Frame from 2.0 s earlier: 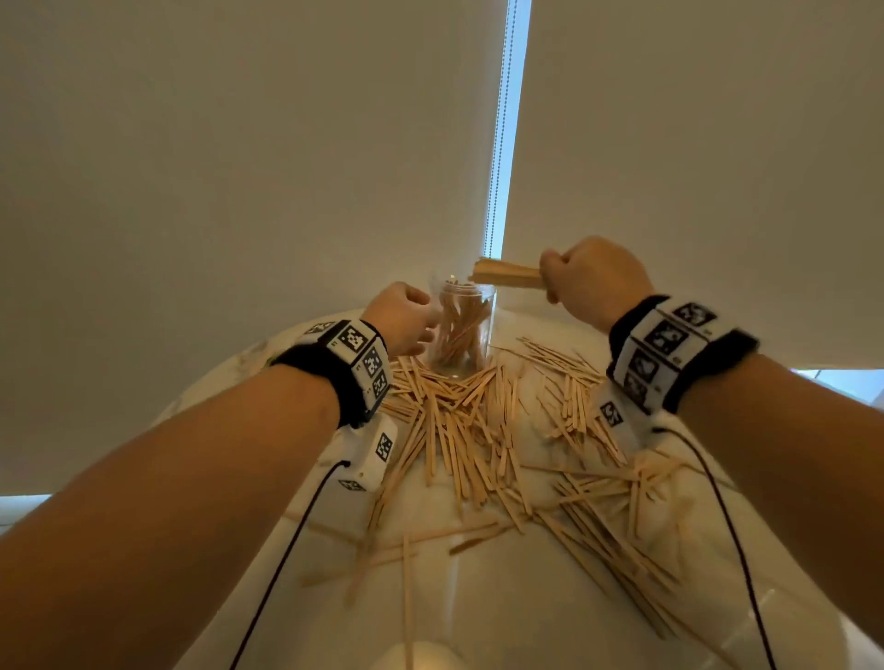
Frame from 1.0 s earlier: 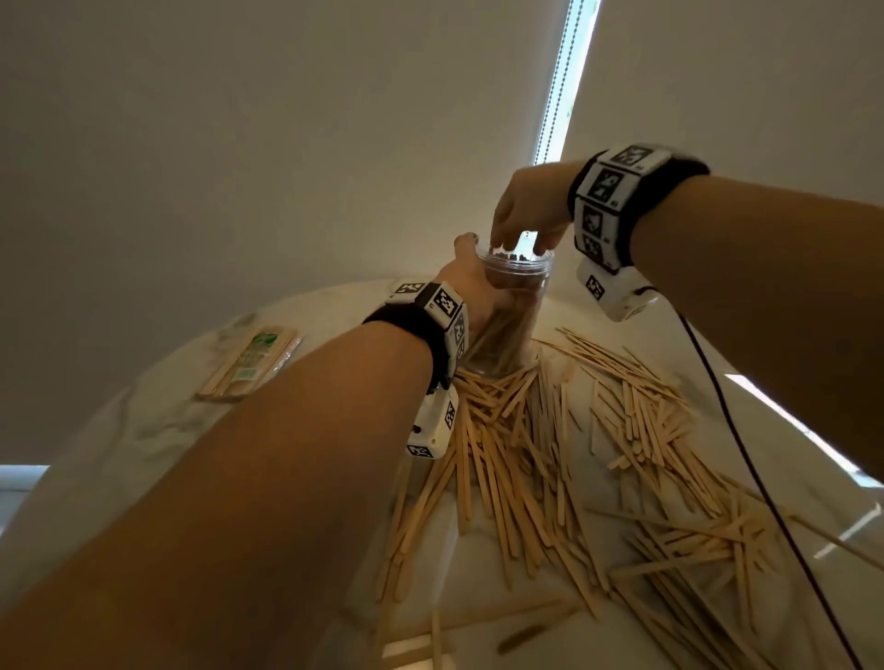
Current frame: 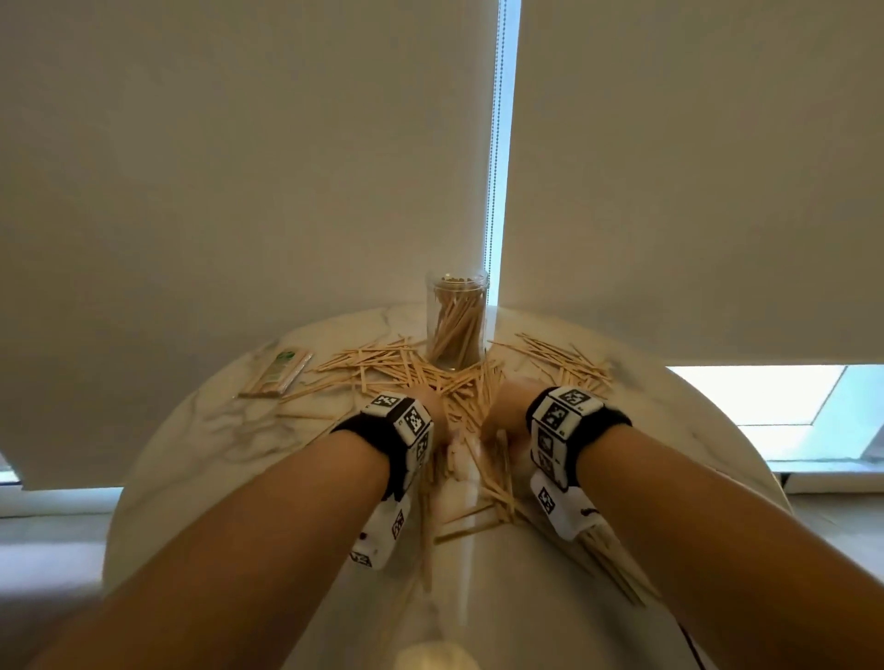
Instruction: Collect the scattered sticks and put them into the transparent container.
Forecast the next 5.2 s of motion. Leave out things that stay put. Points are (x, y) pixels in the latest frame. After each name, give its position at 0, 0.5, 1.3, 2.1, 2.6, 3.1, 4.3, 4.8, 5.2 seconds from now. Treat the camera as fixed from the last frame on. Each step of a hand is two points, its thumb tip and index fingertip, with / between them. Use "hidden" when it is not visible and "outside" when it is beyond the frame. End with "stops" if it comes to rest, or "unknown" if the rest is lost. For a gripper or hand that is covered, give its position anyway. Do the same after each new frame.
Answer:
bundle of wooden sticks: (460, 421) (461, 424) (446, 382) (387, 333) (435, 337) (433, 361) (391, 303) (422, 315) (444, 355)
left hand: (451, 432)/(429, 425) (440, 412)/(434, 414) (464, 334)/(456, 381) (403, 328)/(408, 338) (459, 334)/(456, 359) (479, 355)/(469, 371) (404, 271)/(421, 309) (458, 310)/(476, 332) (395, 276)/(426, 293)
right hand: (485, 429)/(494, 419) (496, 429)/(497, 430) (456, 387)/(461, 389) (428, 363)/(433, 359) (420, 293)/(441, 237) (406, 292)/(413, 316) (398, 394)/(402, 385) (429, 358)/(429, 370) (451, 373)/(468, 396)

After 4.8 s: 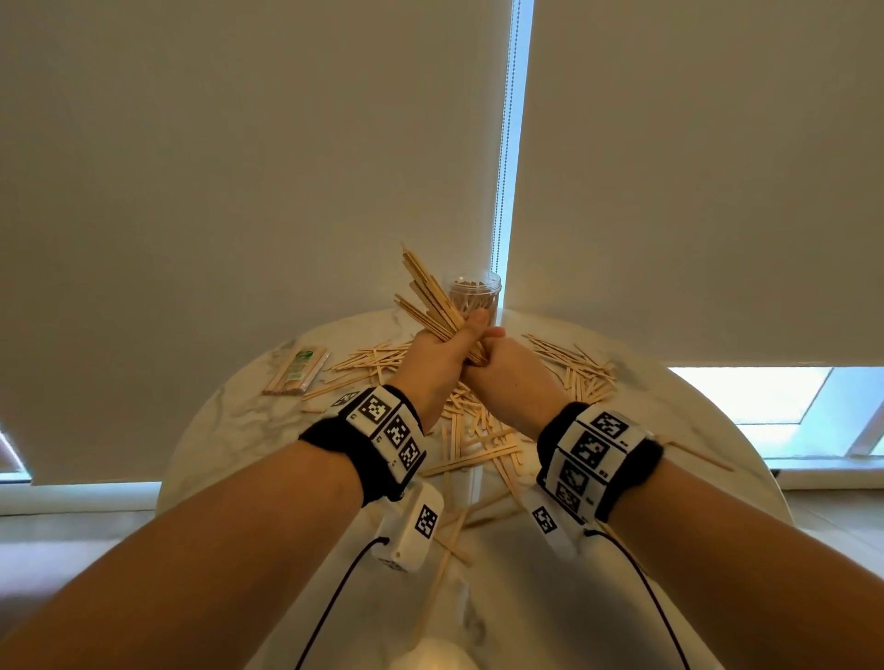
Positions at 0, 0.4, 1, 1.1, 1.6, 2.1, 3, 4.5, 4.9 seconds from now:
bundle of wooden sticks: (449, 318) (468, 355) (470, 374) (468, 366) (467, 364) (467, 367) (480, 265) hidden hidden
left hand: (484, 313)/(498, 333) (424, 281)/(451, 297) (462, 336)/(445, 362) (453, 332)/(440, 357) (433, 304)/(463, 333) (445, 302)/(480, 345) (498, 305)/(426, 263) (471, 315)/(442, 270) (479, 312)/(434, 272)
right hand: (455, 357)/(454, 369) (474, 372)/(489, 393) (471, 385)/(480, 385) (473, 372)/(481, 371) (471, 374)/(485, 385) (476, 374)/(491, 384) (474, 255)/(501, 260) (452, 255)/(473, 263) (465, 250)/(472, 262)

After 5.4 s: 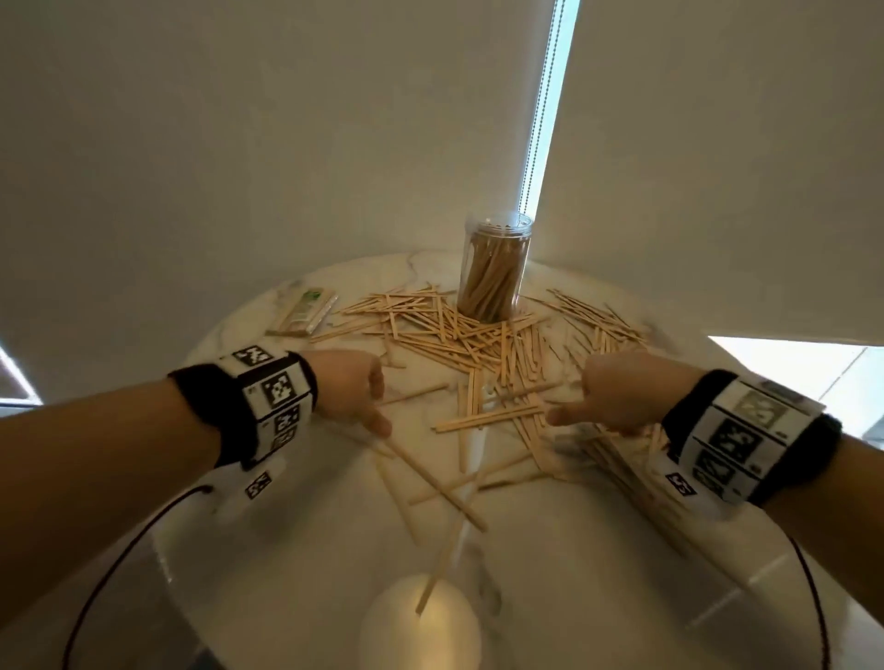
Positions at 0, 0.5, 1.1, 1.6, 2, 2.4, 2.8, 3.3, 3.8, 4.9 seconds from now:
bundle of wooden sticks: hidden hidden hidden (440, 406) (435, 376) (502, 357) (413, 348) (420, 461) (428, 352) (323, 304)
small bunch of wooden sticks: hidden hidden hidden hidden hidden hidden hidden (517, 433) (525, 412) hidden
left hand: (394, 426)/(379, 396) (436, 439)/(390, 433) (437, 455)/(429, 445) (424, 421)/(415, 407) (444, 372)/(448, 404) (529, 326)/(533, 354) (429, 353)/(431, 373) (403, 495)/(383, 491) (458, 334)/(457, 369) (353, 318)/(321, 333)
right hand: (541, 417)/(604, 425) (591, 508)/(620, 508) (588, 460)/(591, 451) (582, 454)/(593, 469) (579, 443)/(592, 457) (510, 379)/(498, 387) (513, 449)/(554, 439) (544, 456)/(558, 458) (527, 419)/(524, 418) (527, 437)/(543, 447)

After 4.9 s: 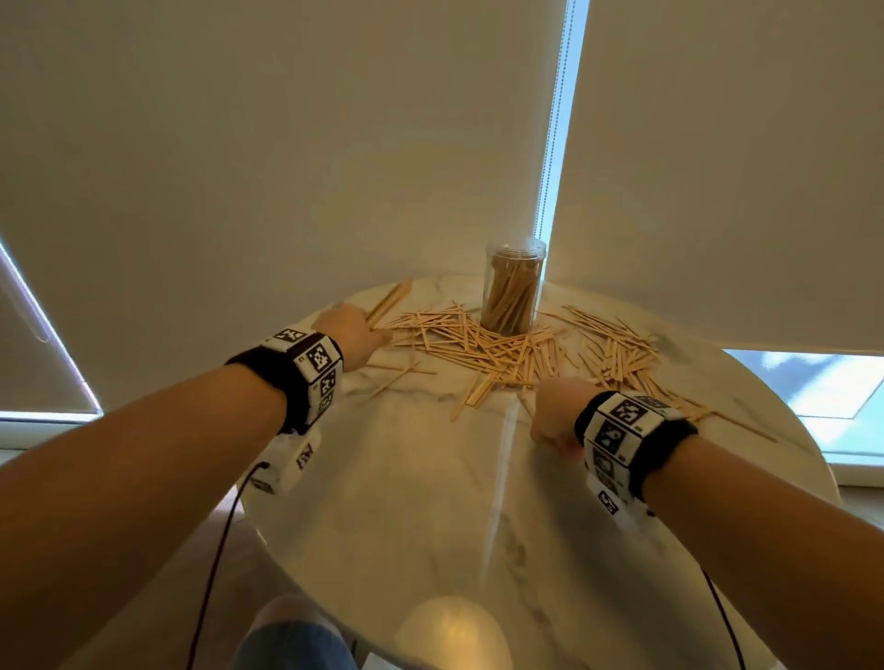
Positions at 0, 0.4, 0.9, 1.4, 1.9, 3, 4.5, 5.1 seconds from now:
bundle of wooden sticks: (370, 318) (386, 343) (415, 367) (440, 351) (508, 329) (464, 270) (515, 321) (515, 322)
left hand: (395, 329)/(368, 342) (410, 384)/(378, 361) (397, 374)/(391, 374) (444, 362)/(434, 378) (535, 305)/(536, 337) (478, 255)/(485, 278) (507, 269)/(486, 264) (498, 267)/(520, 301)
right hand: (544, 426)/(559, 433) (462, 376)/(481, 388) (496, 394)/(508, 395) (539, 411)/(544, 415) (510, 349)/(499, 346) (487, 332)/(490, 332) (545, 294)/(554, 334) (537, 296)/(539, 336)

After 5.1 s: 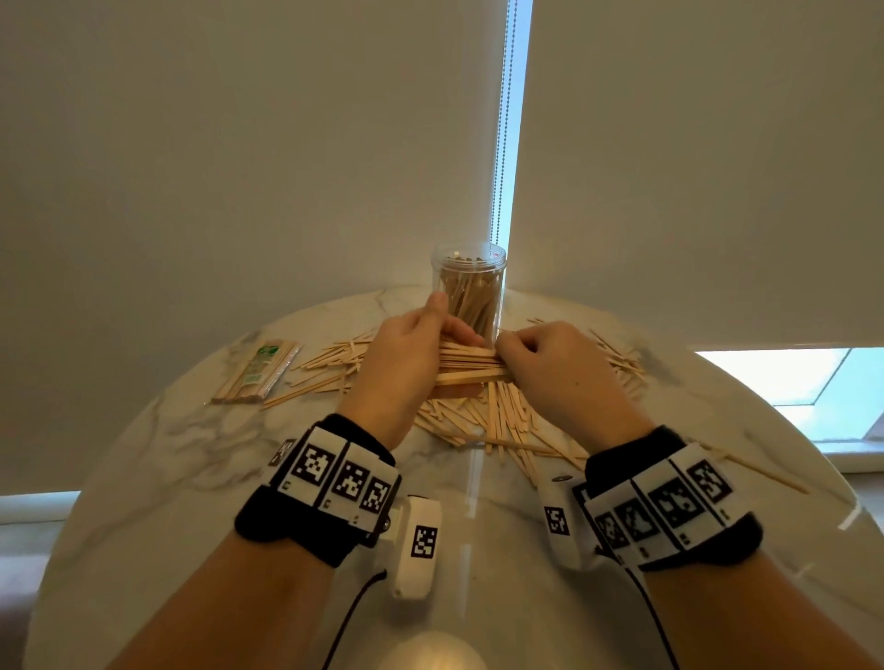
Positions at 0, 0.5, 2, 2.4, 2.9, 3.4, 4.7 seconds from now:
bundle of wooden sticks: (470, 365) (441, 361) (456, 270) (471, 286) hidden hidden hidden
left hand: (441, 290)/(475, 335) (447, 301)/(427, 344) (487, 295)/(439, 255) (472, 303)/(430, 254) (485, 313)/(439, 291) (445, 415)/(397, 411) (457, 470)/(434, 439)
right hand: (497, 327)/(504, 382) (454, 345)/(486, 396) (449, 258)/(461, 254) (467, 264)/(471, 264) (506, 247)/(513, 254) (653, 417)/(710, 449) (494, 458)/(483, 448)

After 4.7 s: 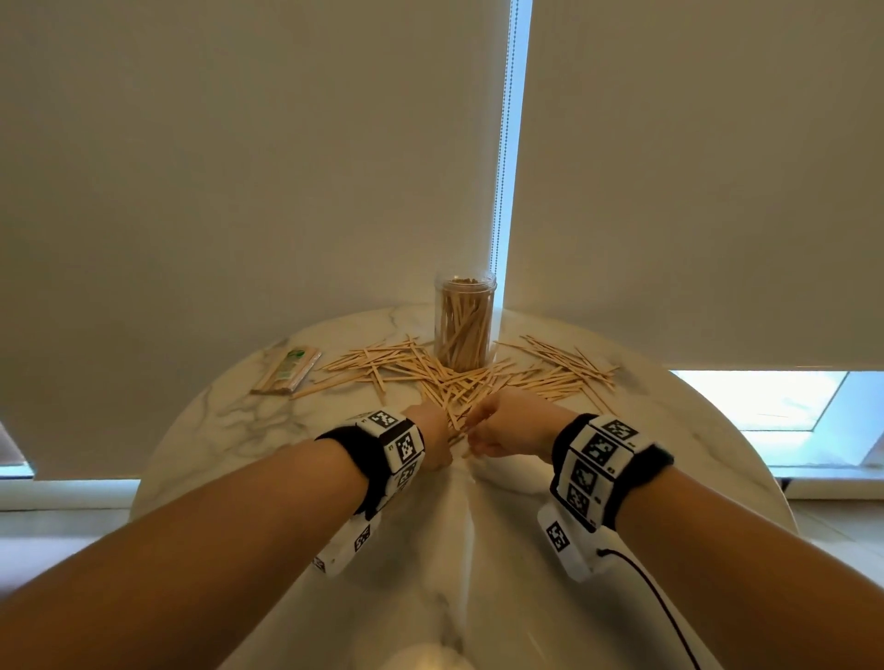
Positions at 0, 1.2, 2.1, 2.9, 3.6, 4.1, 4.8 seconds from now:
bundle of wooden sticks: (456, 431) (385, 396) (442, 398) (361, 351) (391, 427) (406, 438) (386, 380)
small bunch of wooden sticks: hidden hidden hidden hidden (440, 460) (449, 454) (469, 349)
left hand: (446, 451)/(430, 427) (389, 401)/(390, 411) (475, 385)/(463, 417) (373, 317)/(377, 344) (411, 448)/(384, 446) (401, 472)/(384, 462) (401, 373)/(406, 381)
right hand: (475, 441)/(469, 434) (467, 371)/(459, 370) (491, 298)/(494, 297) (363, 442)/(372, 448) (451, 438)/(436, 434) (455, 449)/(442, 442) (464, 337)/(460, 342)

